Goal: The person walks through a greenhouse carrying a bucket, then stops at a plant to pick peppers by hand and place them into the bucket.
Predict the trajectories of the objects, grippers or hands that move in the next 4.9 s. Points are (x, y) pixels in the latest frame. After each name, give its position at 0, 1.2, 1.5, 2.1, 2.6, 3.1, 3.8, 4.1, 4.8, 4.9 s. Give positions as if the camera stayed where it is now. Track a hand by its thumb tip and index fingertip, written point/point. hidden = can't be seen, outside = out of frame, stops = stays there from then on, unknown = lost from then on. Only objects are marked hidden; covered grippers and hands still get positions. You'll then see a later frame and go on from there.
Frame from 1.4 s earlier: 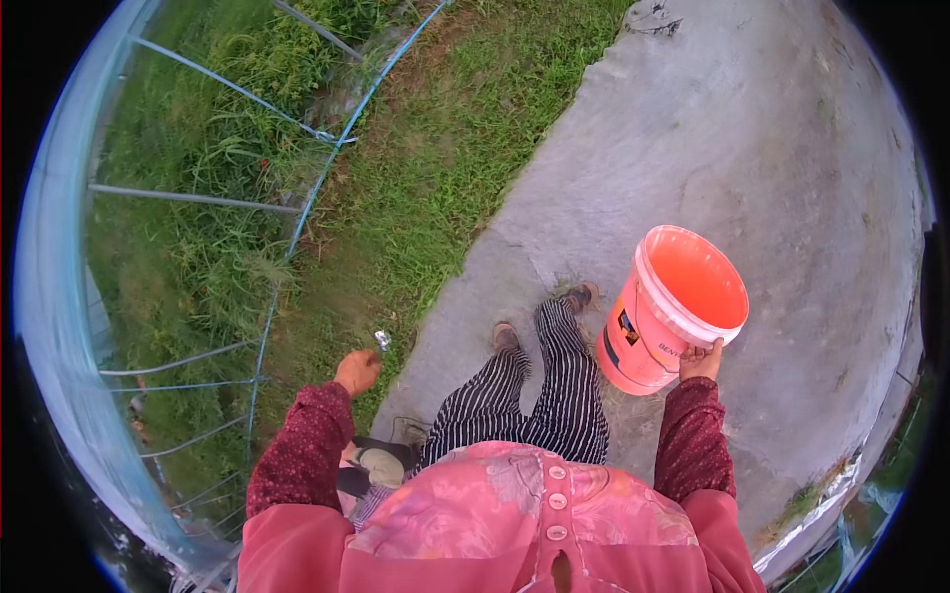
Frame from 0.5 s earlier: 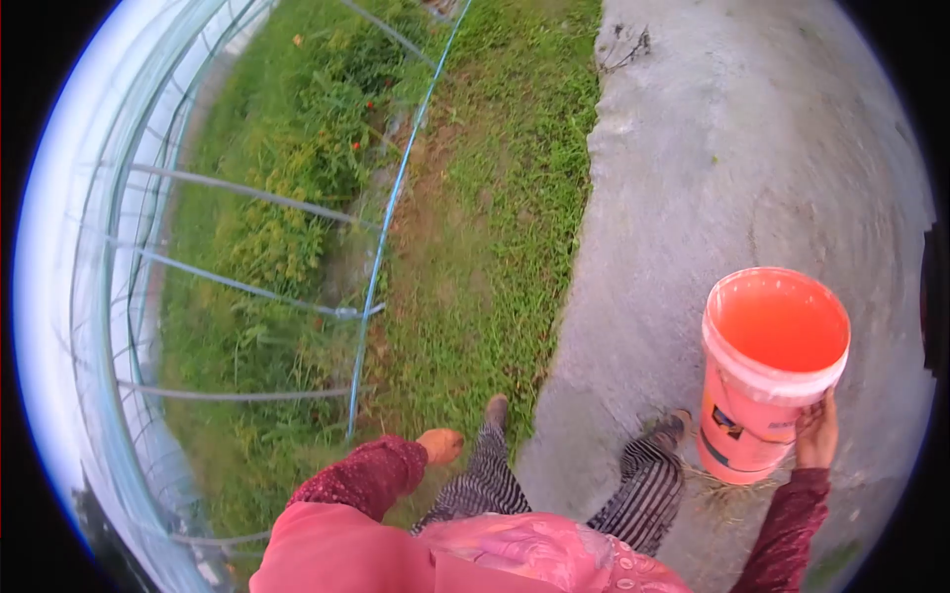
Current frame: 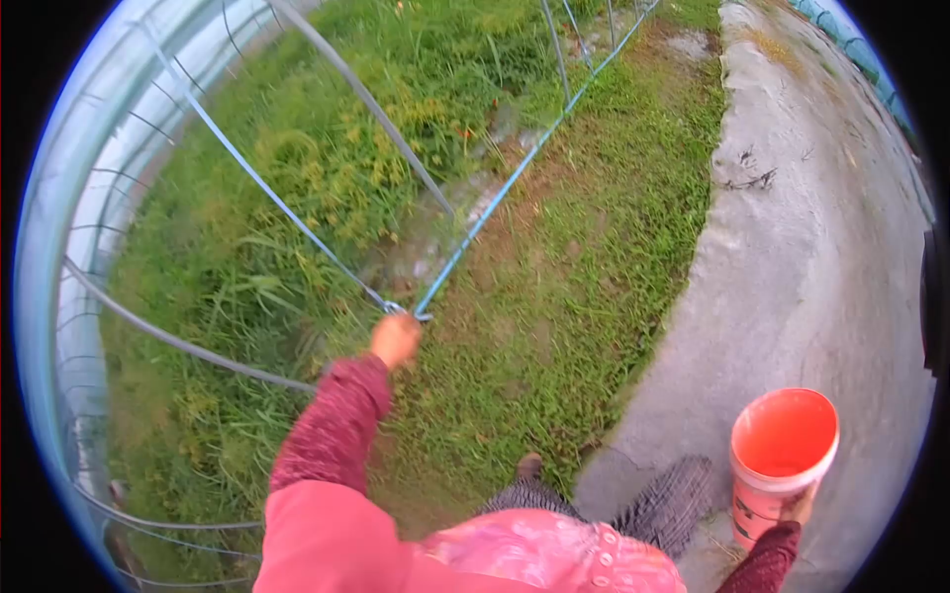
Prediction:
orange plastic bucket: (781, 460) (652, 215) (589, 127) (427, 51) (427, 14) (448, 36) (414, 14) outside (435, 8) (436, 6)
left hand: (415, 327)/(412, 326) (346, 75)/(341, 86) (342, 67)/(338, 70) (326, 76)/(321, 77) (317, 75)/(316, 76) (314, 82)/(307, 86) (385, 141)/(379, 143) (433, 164)/(429, 168) (459, 224)/(459, 232) (452, 224)/(452, 233)
right hand: (818, 475)/(810, 466) (701, 207)/(693, 214) (633, 102)/(628, 111) (471, 20)/(465, 26) outside/(455, 1) (472, 13)/(466, 18) outside outside outside outside

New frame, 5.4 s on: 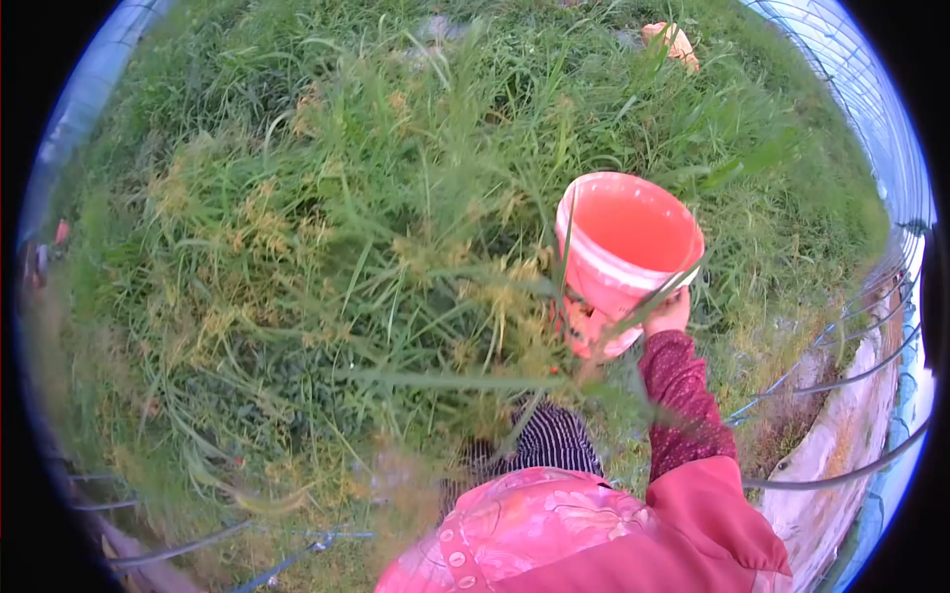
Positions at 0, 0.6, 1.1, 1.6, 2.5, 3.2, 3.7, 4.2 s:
orange plastic bucket: (625, 261) (603, 233) (600, 43) (594, 247) (603, 275) (547, 219) (526, 179) (516, 175)
left hand: (393, 538)/(390, 537) (476, 336)/(483, 312) (401, 278)/(399, 241) (325, 396)/(330, 376) (329, 399)/(327, 394) (300, 364)/(302, 369) (289, 362)/(293, 368) (274, 351)/(279, 352)
right hand: (685, 284)/(672, 277) (682, 257)/(666, 247) (710, 135)/(682, 118) (650, 249)/(637, 253) (659, 290)/(641, 297) (603, 208)/(593, 223) (576, 165)/(563, 180) (575, 163)/(557, 178)

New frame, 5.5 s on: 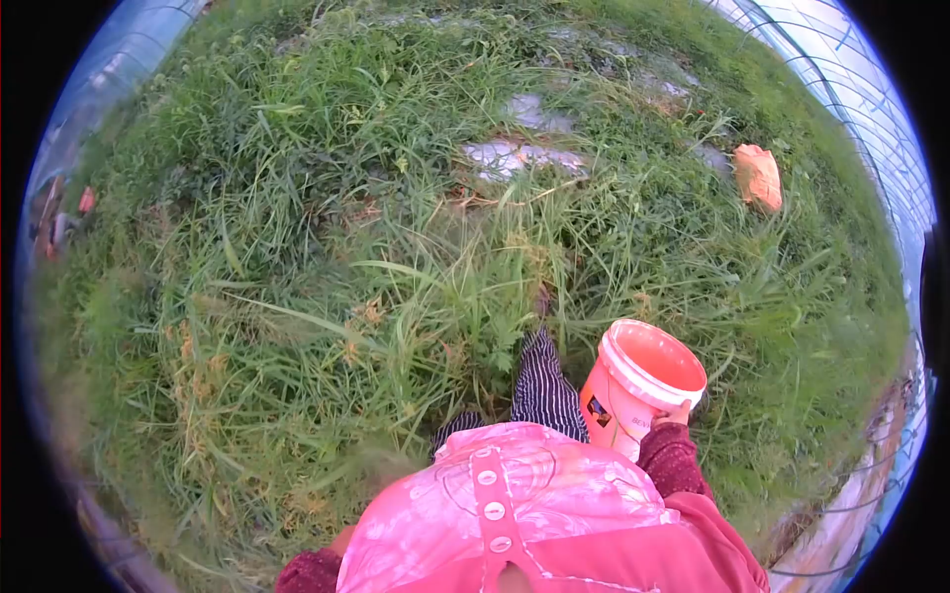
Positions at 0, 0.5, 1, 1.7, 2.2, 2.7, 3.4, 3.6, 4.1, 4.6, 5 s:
orange plastic bucket: (641, 385) (638, 331) (643, 231) (662, 221) (640, 206) (619, 140) (601, 127) (604, 107) (608, 42) (564, 22) (547, 1)
right hand: (691, 399)/(672, 396) (669, 332)/(652, 334) (676, 242)/(674, 239) (696, 229)/(685, 230) (677, 210)/(665, 213) (668, 149)/(658, 147) (631, 125)/(622, 129) (635, 106)/(626, 110) (635, 46)/(626, 48) (585, 19)/(581, 22) outside/(567, 0)

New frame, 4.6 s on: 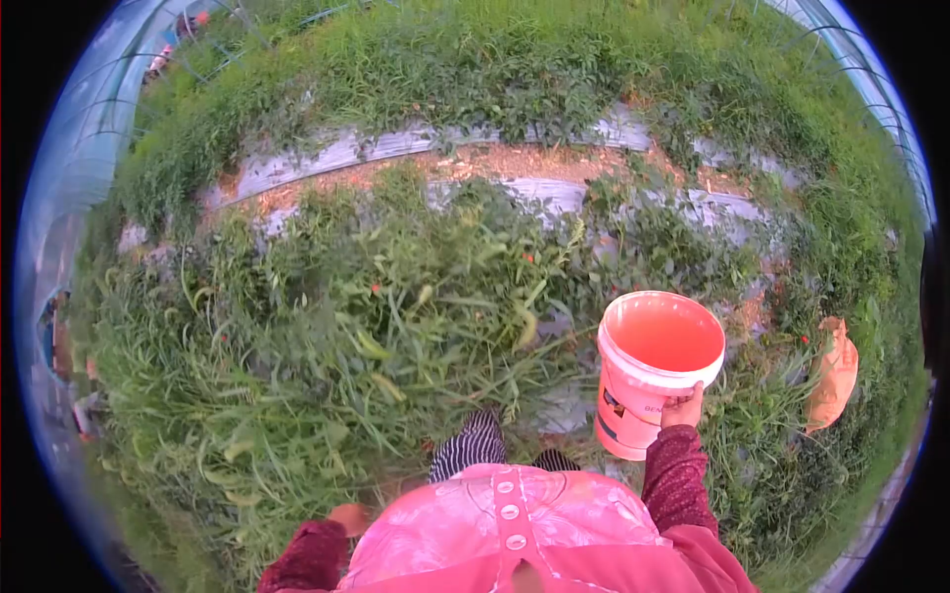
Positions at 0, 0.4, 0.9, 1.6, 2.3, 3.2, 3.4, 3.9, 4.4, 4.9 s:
orange plastic bucket: (656, 371) (625, 246) (632, 212) (542, 123) (394, 42) (325, 72) (298, 73) (223, 104) (177, 115) (152, 145)
left hand: (361, 515)/(358, 514) (338, 315)/(338, 309) (383, 367)/(380, 366) (383, 312)/(386, 317) (304, 169)/(307, 175) (232, 185)/(235, 191) (238, 195)/(240, 202) (195, 209)/(199, 212) (201, 210)/(203, 215) (190, 194)/(192, 199)
right hand: (705, 384)/(694, 383) (695, 279)/(681, 279) (683, 213)/(674, 221) (592, 112)/(585, 119) (451, 19)/(448, 29) (358, 55)/(356, 65) (332, 55)/(330, 64) (249, 75)/(249, 82) (199, 95)/(199, 100) (167, 124)/(168, 128)

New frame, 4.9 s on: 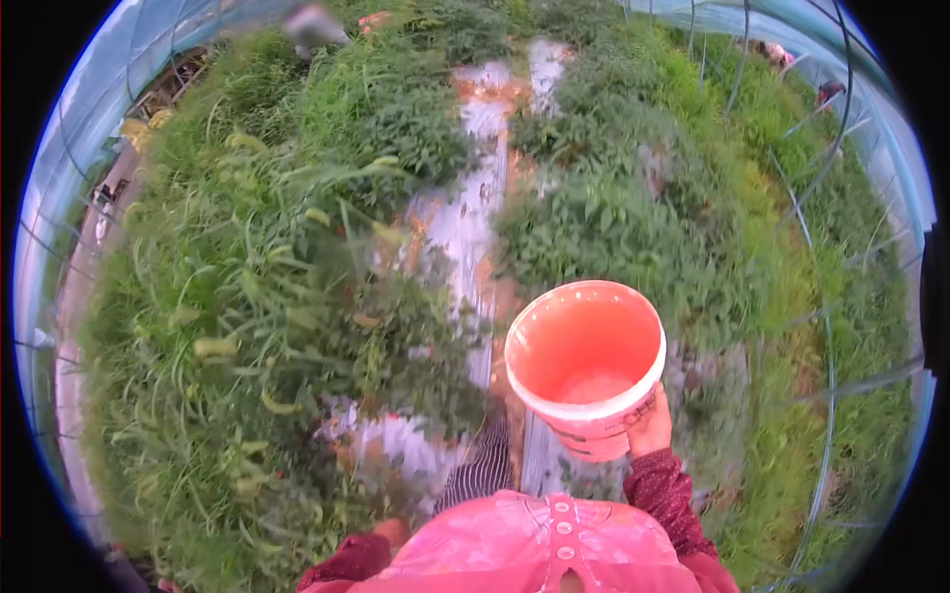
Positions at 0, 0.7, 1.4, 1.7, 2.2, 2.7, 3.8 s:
orange plastic bucket: (586, 366) (548, 213) (533, 141) (535, 131) (526, 116) (518, 129) (537, 161)
left hand: (410, 528)/(411, 516) (446, 322)/(443, 323) (430, 289)/(430, 296) (413, 220)/(413, 227) (398, 161)/(398, 166) (413, 179)/(412, 184) (391, 143)/(387, 148)
right hand: (664, 383)/(649, 384) (601, 196)/(590, 201) (568, 114)/(559, 119) (556, 95)/(549, 102) (551, 83)/(544, 88) (535, 118)/(525, 129) (475, 156)/(477, 164)

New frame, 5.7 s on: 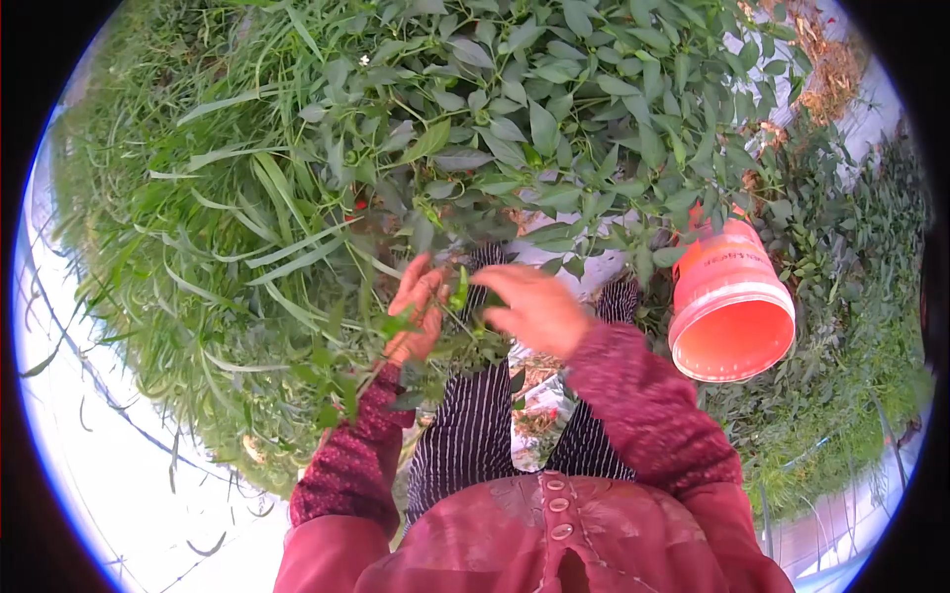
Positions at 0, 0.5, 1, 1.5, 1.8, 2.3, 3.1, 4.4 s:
red chili pepper: hidden hidden hidden hidden hidden hidden (389, 89) (441, 209)
left hand: (435, 292)/(438, 265) (423, 318)/(433, 292) (420, 252)/(432, 226) (440, 176)/(455, 163) (461, 191)/(462, 175) (437, 162)/(446, 137) (379, 140)/(393, 118) (395, 183)/(410, 164)
right hand: (489, 311)/(486, 279) (429, 345)/(445, 334) (415, 367)/(429, 362) (440, 358)/(451, 347) (607, 410)/(606, 397) (549, 501)/(547, 500) (587, 274)/(587, 255) (420, 201)/(429, 193)

